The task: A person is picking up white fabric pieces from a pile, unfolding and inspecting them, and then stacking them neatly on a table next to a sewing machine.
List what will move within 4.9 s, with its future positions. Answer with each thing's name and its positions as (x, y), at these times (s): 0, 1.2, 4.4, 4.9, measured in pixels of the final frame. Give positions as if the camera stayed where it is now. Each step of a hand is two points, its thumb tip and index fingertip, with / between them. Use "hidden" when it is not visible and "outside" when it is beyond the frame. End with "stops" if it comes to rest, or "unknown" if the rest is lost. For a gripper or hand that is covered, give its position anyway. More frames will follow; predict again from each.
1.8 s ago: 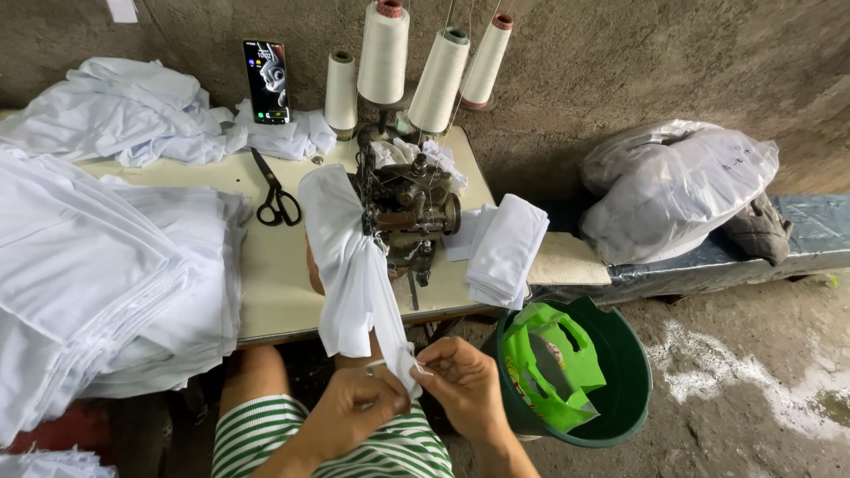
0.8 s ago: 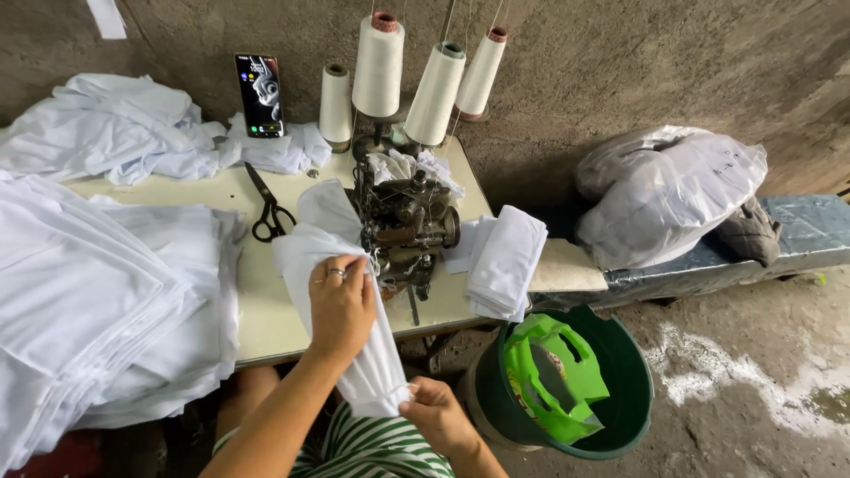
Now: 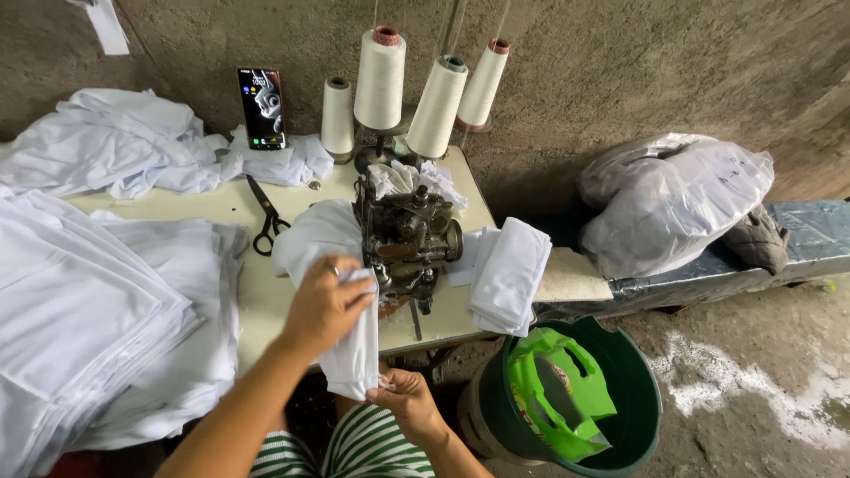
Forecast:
white fabric sleeve: (335, 281) (335, 267) outside outside
left hand: (371, 297)/(372, 280) (335, 197)/(328, 205) unknown
right hand: (367, 392)/(371, 391) (369, 312)/(372, 300) (302, 347)/(295, 334) outside

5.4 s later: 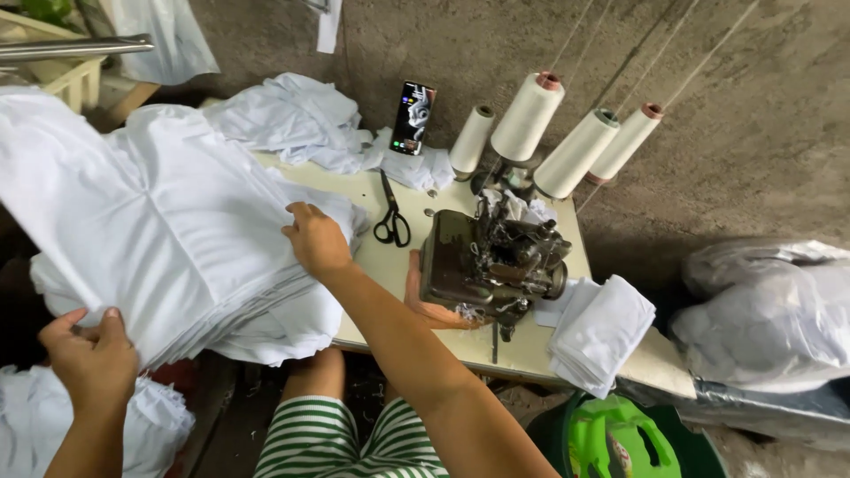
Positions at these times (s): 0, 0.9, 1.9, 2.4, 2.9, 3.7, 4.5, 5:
white fabric sleeve: (139, 212) (201, 219) stops
small white fabric scraps: hidden (474, 311) (490, 318) (499, 315) (495, 315) (488, 326) (620, 441) hidden
left hand: (107, 311)/(75, 316) (329, 402)/(304, 384) (328, 399)/(307, 382) (330, 400)/(309, 381) (331, 398)/(311, 378) (331, 399)/(309, 381) (378, 370)/(375, 354) (336, 155)/(337, 149)
right hand: (287, 227)/(290, 210) (494, 283)/(504, 289) (489, 319)/(492, 316) (493, 317)/(496, 316) (505, 309)/(502, 311) (484, 331)/(492, 326) (632, 460)/(623, 455) (672, 429)/(680, 425)

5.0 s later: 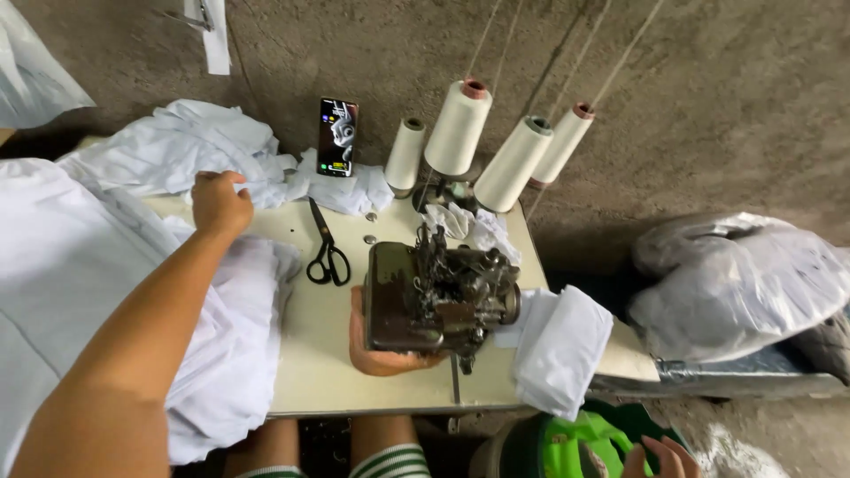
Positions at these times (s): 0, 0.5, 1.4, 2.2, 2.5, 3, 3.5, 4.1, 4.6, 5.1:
white fabric sleeve: (212, 157) (212, 149) outside outside outside outside outside outside outside (354, 454)
left hand: (241, 192)/(243, 184) (240, 155)/(238, 156) (423, 448)/(423, 379) outside/(369, 375) (297, 433)/(292, 424) outside outside (446, 427)/(466, 406) (324, 398)/(327, 381) (336, 371)/(329, 374)
right hand: (640, 445)/(647, 440) (635, 392)/(638, 389) (422, 396)/(420, 375) (504, 366)/(493, 376) (487, 430)/(493, 421) (454, 428)/(462, 416) (456, 414)/(452, 396) outside (387, 465)/(387, 455) (392, 440)/(397, 434)

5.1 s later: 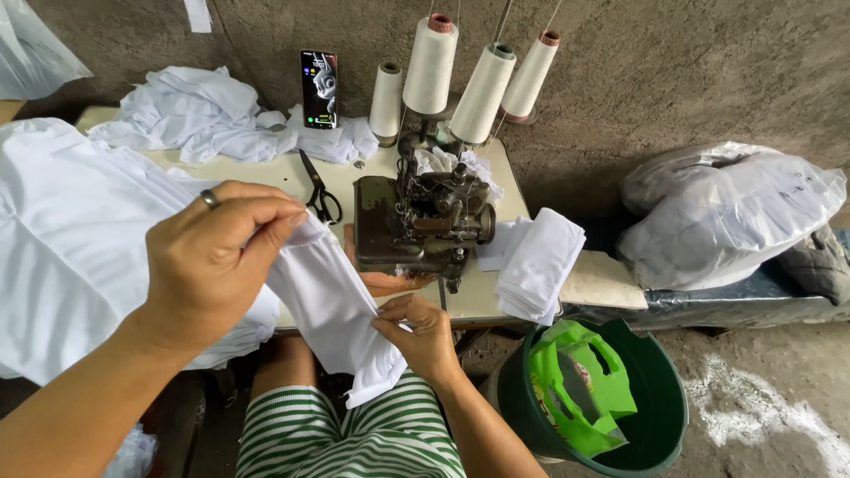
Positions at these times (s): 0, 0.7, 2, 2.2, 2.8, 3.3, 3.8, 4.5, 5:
white fabric sleeve: (329, 303) (327, 307) (383, 328) (383, 322) (380, 311) (377, 287) (378, 271) (389, 273) (378, 256)
left hand: (298, 211)/(291, 209) (368, 199)/(369, 192) (406, 264)/(408, 240) (407, 265)/(406, 246) (405, 265)/(409, 248) (401, 263)/(396, 235) (404, 262)/(384, 196) (387, 341)/(383, 315) (393, 350)/(394, 321)
right hand: (375, 324)/(378, 319) (375, 353)/(382, 336) (406, 370)/(405, 375) (405, 360)/(404, 364) (401, 330)/(401, 337) (400, 292)/(403, 303) (403, 284)/(402, 291) (436, 340)/(429, 321) (403, 356)/(389, 350)

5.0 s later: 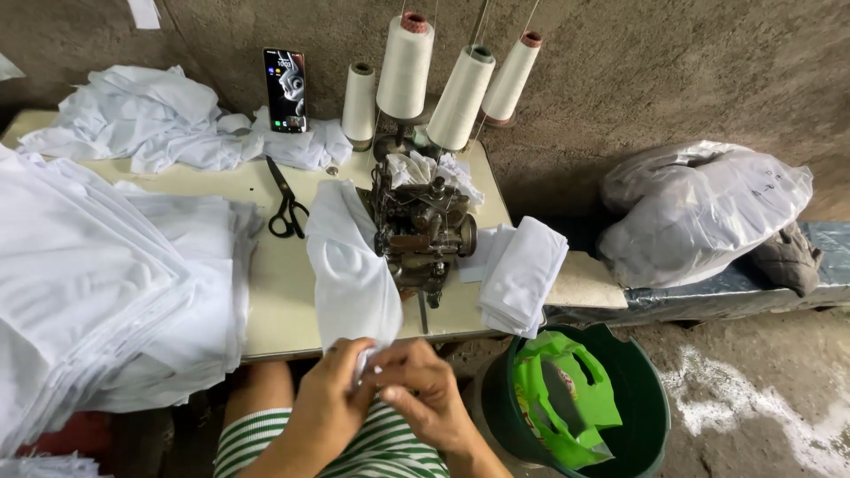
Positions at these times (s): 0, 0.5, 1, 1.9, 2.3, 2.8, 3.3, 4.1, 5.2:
white fabric sleeve: (352, 279) (357, 319) (361, 314) (361, 305) (359, 301) (356, 300) (359, 301) (350, 299) (354, 290)
left hand: (372, 378)/(372, 347) (340, 397)/(340, 392) (417, 411)/(416, 397) (399, 403)/(398, 399) (400, 405)/(399, 398) (401, 397)/(401, 387) (414, 413)/(413, 400) (312, 262)/(305, 276) (331, 269)/(324, 250)
right hand: (381, 393)/(366, 384) (409, 389)/(406, 383) (428, 404)/(420, 406) (471, 408)/(474, 420) (437, 406)/(441, 395) (418, 401)/(411, 388) (424, 409)/(415, 405) (408, 397)/(416, 392) (383, 400)/(386, 401)

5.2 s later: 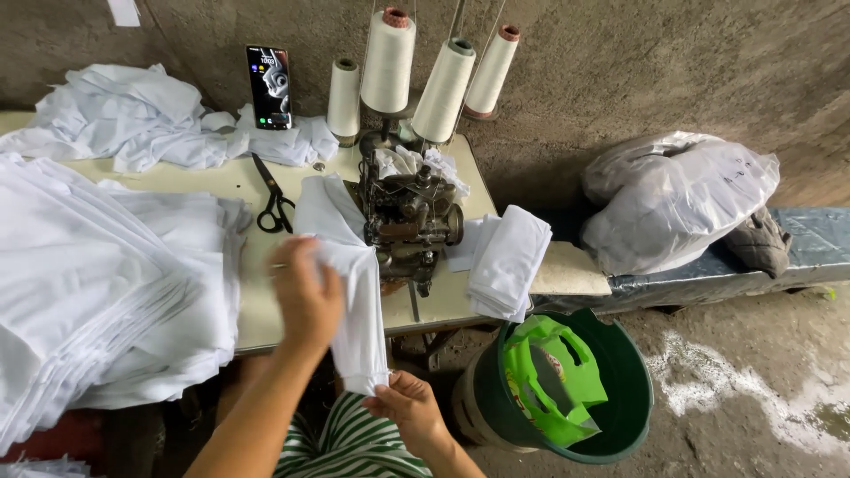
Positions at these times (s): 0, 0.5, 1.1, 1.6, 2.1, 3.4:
white fabric sleeve: (345, 279) (346, 286) (331, 266) (327, 250) (337, 249) (298, 248)
left hand: (322, 259)/(315, 239) (374, 269)/(369, 251) (366, 277)/(370, 258) (367, 276)/(369, 252) (350, 210)/(342, 185) (265, 221)/(255, 219)
right hand: (377, 387)/(381, 388) (416, 390)/(420, 387) (363, 361)/(366, 361) (365, 321)/(374, 320) (367, 285)/(370, 280) (360, 272)/(372, 260)

